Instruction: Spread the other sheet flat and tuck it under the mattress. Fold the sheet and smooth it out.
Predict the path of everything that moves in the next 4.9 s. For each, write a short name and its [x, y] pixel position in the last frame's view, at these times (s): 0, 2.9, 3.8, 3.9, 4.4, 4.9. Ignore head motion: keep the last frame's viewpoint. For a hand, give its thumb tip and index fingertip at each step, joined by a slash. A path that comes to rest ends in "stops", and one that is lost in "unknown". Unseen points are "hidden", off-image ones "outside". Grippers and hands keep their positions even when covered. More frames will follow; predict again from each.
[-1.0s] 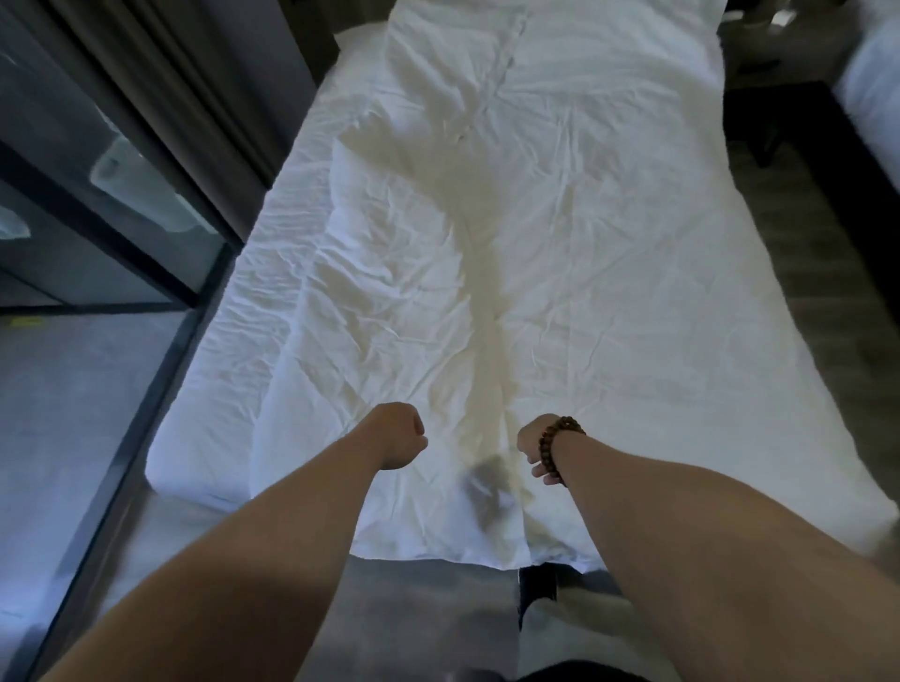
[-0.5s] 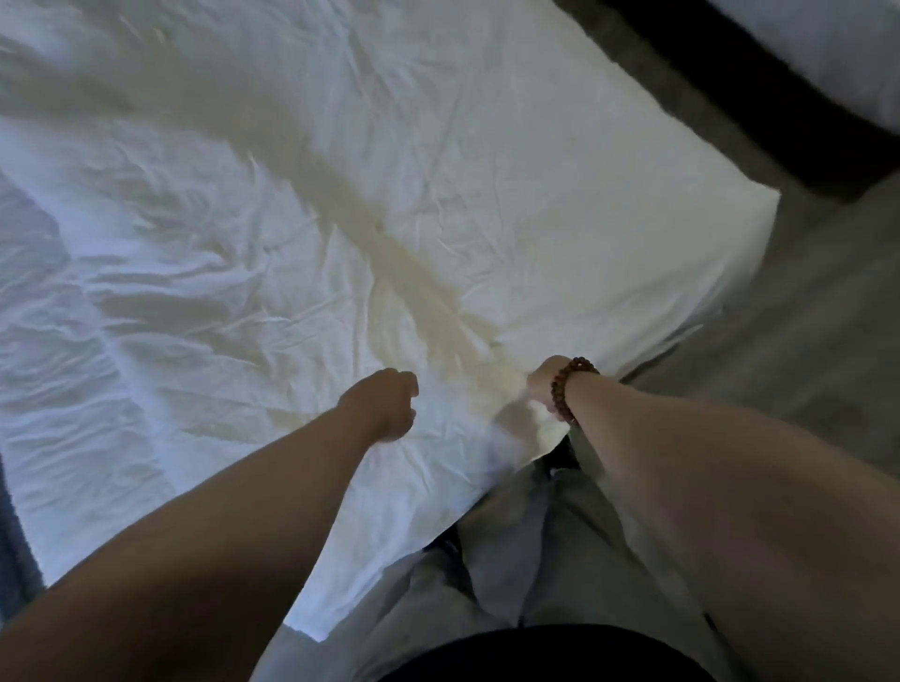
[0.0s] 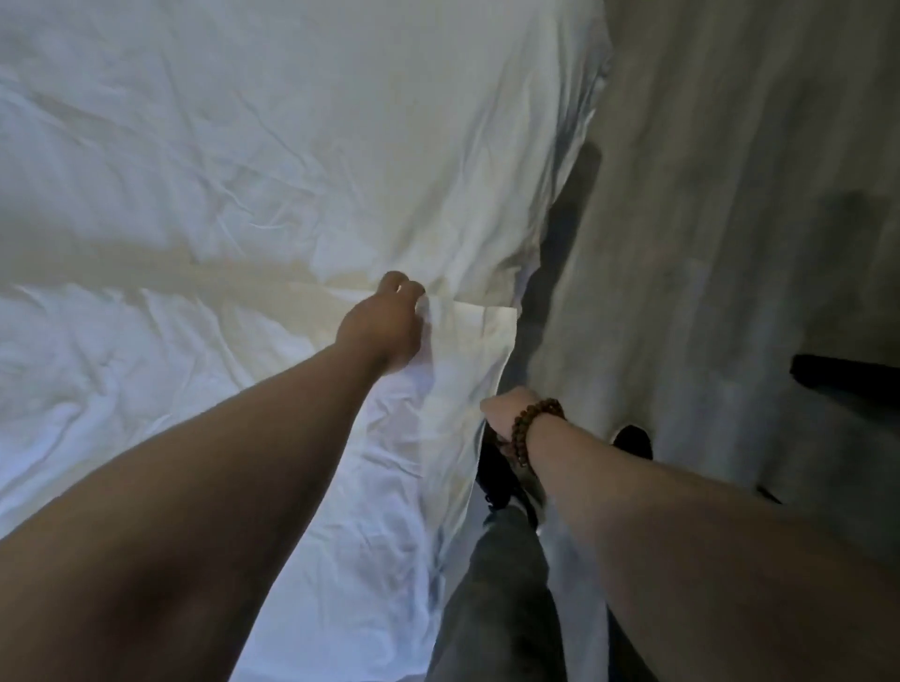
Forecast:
white duvet sheet: [274, 267] [274, 125] stops
left hand: [416, 317]/[416, 294] outside outside outside outside outside
right hand: [490, 400]/[502, 401] outside outside outside outside outside

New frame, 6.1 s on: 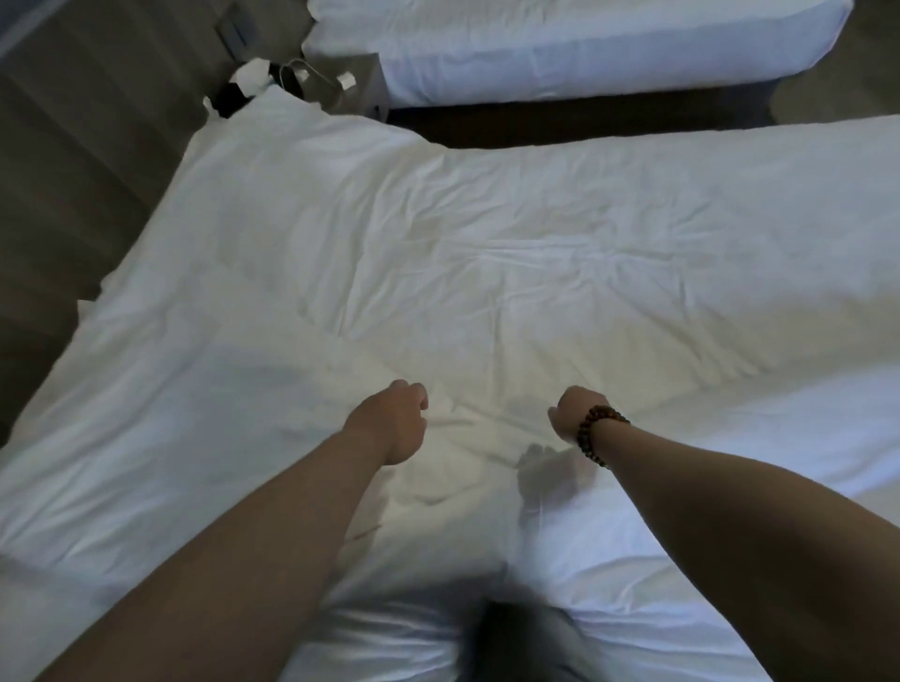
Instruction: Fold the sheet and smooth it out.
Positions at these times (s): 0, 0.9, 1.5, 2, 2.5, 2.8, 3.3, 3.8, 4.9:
white duvet sheet: [492, 337] [503, 325] [463, 318] [354, 316] [297, 311] [270, 301] [219, 257] [202, 310] [154, 351]
left hand: [423, 415]/[421, 405] [396, 344]/[388, 347] [316, 333]/[318, 317] [210, 345]/[194, 331] [177, 331]/[155, 337] [149, 330]/[142, 336] [71, 354]/[84, 378] outside outside
right hand: [554, 406]/[568, 418] [512, 363]/[511, 361] [457, 383]/[462, 376] [310, 335]/[313, 319] [260, 338]/[278, 322] [263, 334]/[275, 331] [172, 283]/[191, 266] [117, 429]/[146, 390] [81, 525]/[90, 532]

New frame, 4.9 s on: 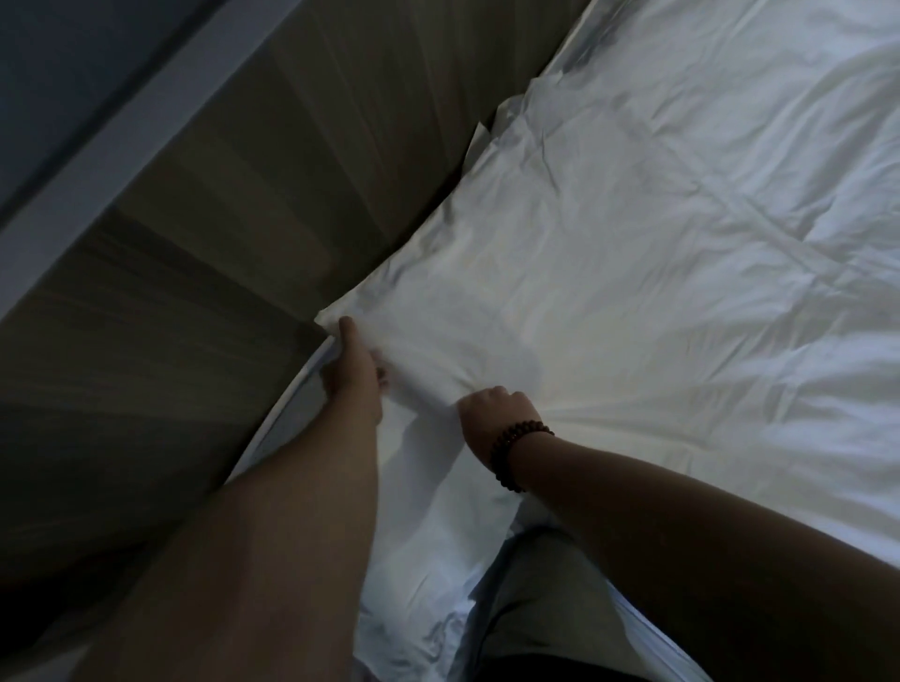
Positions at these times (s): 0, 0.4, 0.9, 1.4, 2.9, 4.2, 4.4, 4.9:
white duvet sheet: [675, 267] [686, 270] [698, 265] [659, 283] [702, 409] outside outside outside
left hand: [349, 311]/[369, 348] [377, 324]/[370, 351] [348, 331]/[343, 345] [440, 311]/[421, 274] [565, 442]/[575, 408] outside outside outside
right hand: [480, 411]/[468, 413] [518, 426]/[508, 427] [504, 440]/[493, 442] [457, 358]/[466, 324] [649, 507]/[673, 472] outside outside outside

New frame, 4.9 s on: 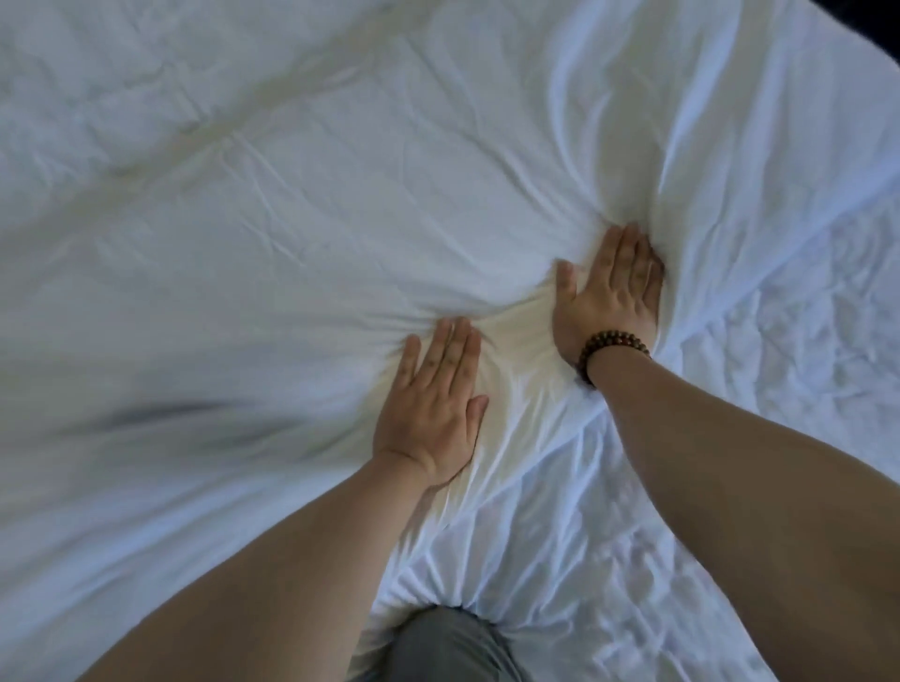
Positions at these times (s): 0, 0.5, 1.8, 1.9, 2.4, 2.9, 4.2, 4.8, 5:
white duvet sheet: [337, 225] [476, 127] [616, 73] [619, 72] [640, 74] [642, 88] [712, 37] [737, 14] [731, 21]
left hand: [479, 393]/[466, 336] [661, 284]/[660, 236] [742, 221]/[759, 181] [740, 222]/[758, 181] [748, 225]/[756, 181] [755, 219]/[757, 180] [884, 161]/[864, 116] outside outside
right hand: [571, 261]/[626, 232] [740, 183]/[791, 170] [813, 131]/[868, 119] [815, 130]/[868, 116] [810, 123]/[861, 112] [804, 124]/[856, 113] [881, 123]/[859, 137] outside outside

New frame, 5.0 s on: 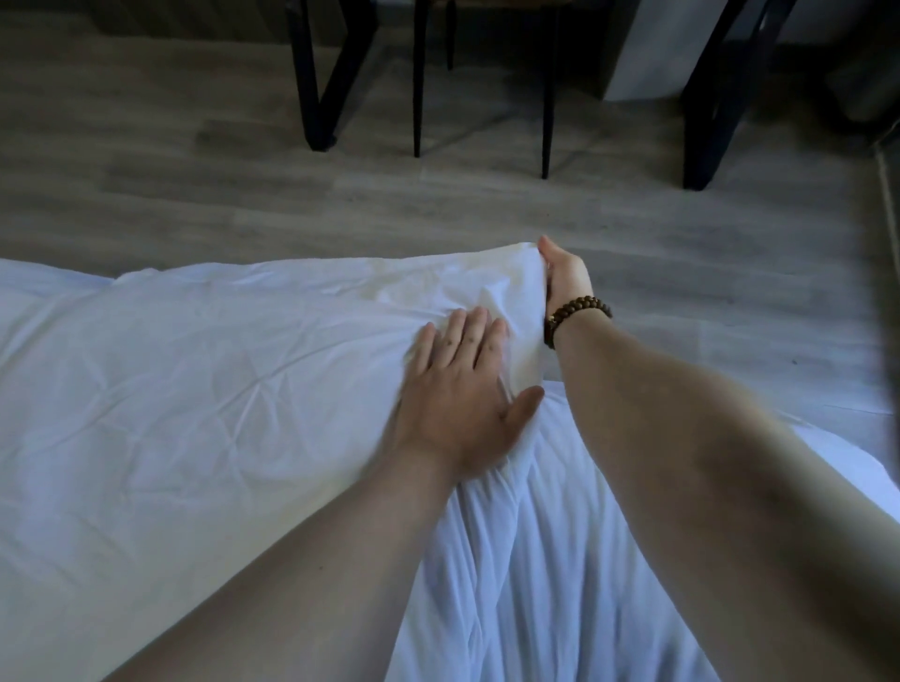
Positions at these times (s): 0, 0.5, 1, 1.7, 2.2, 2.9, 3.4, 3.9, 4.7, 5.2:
white duvet sheet: [211, 436] [210, 446] [202, 471] [178, 554] [102, 676] outside outside outside outside outside
left hand: [534, 380]/[493, 312] [522, 355]/[496, 317] [521, 433]/[495, 374] [512, 496]/[483, 429] [492, 651]/[455, 574] outside outside outside outside outside
right hand: [536, 242]/[521, 257] [522, 275]/[511, 322] [523, 311]/[522, 323] [517, 339]/[520, 334] [433, 477]/[454, 406] [389, 570]/[422, 488] [370, 639]/[402, 546] outside outside outside

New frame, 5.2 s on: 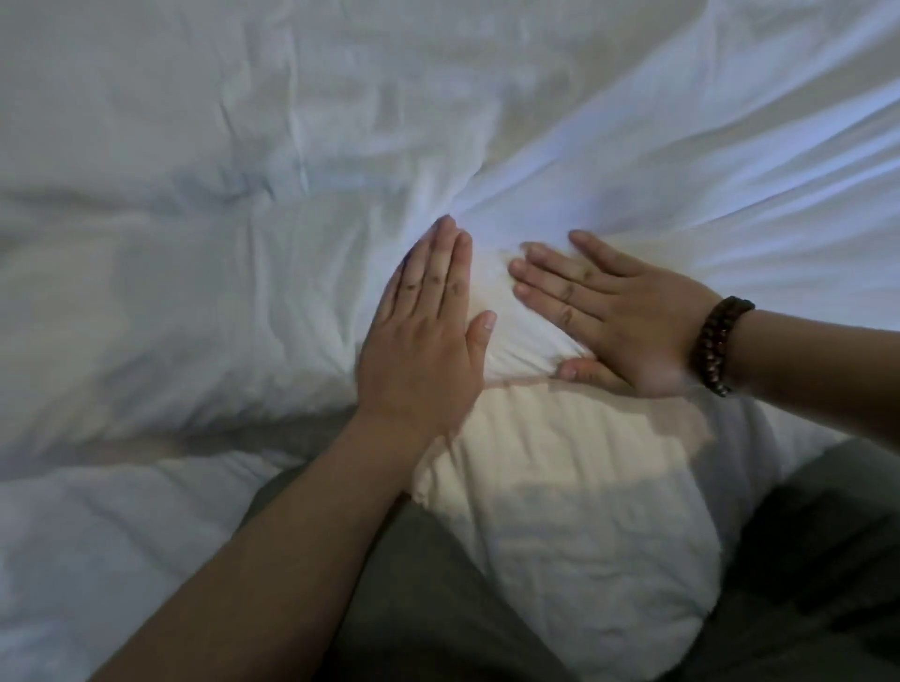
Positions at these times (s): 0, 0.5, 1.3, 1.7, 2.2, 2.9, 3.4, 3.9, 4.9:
white duvet sheet: [408, 169] [308, 172] [56, 212] outside outside outside outside outside outside
left hand: [483, 311]/[456, 233] [292, 320]/[253, 254] [23, 353]/outside outside outside outside outside outside outside
right hand: [554, 358]/[526, 272] [406, 378]/[372, 299] [170, 418]/[138, 354] [64, 438]/[36, 381] outside outside outside outside outside

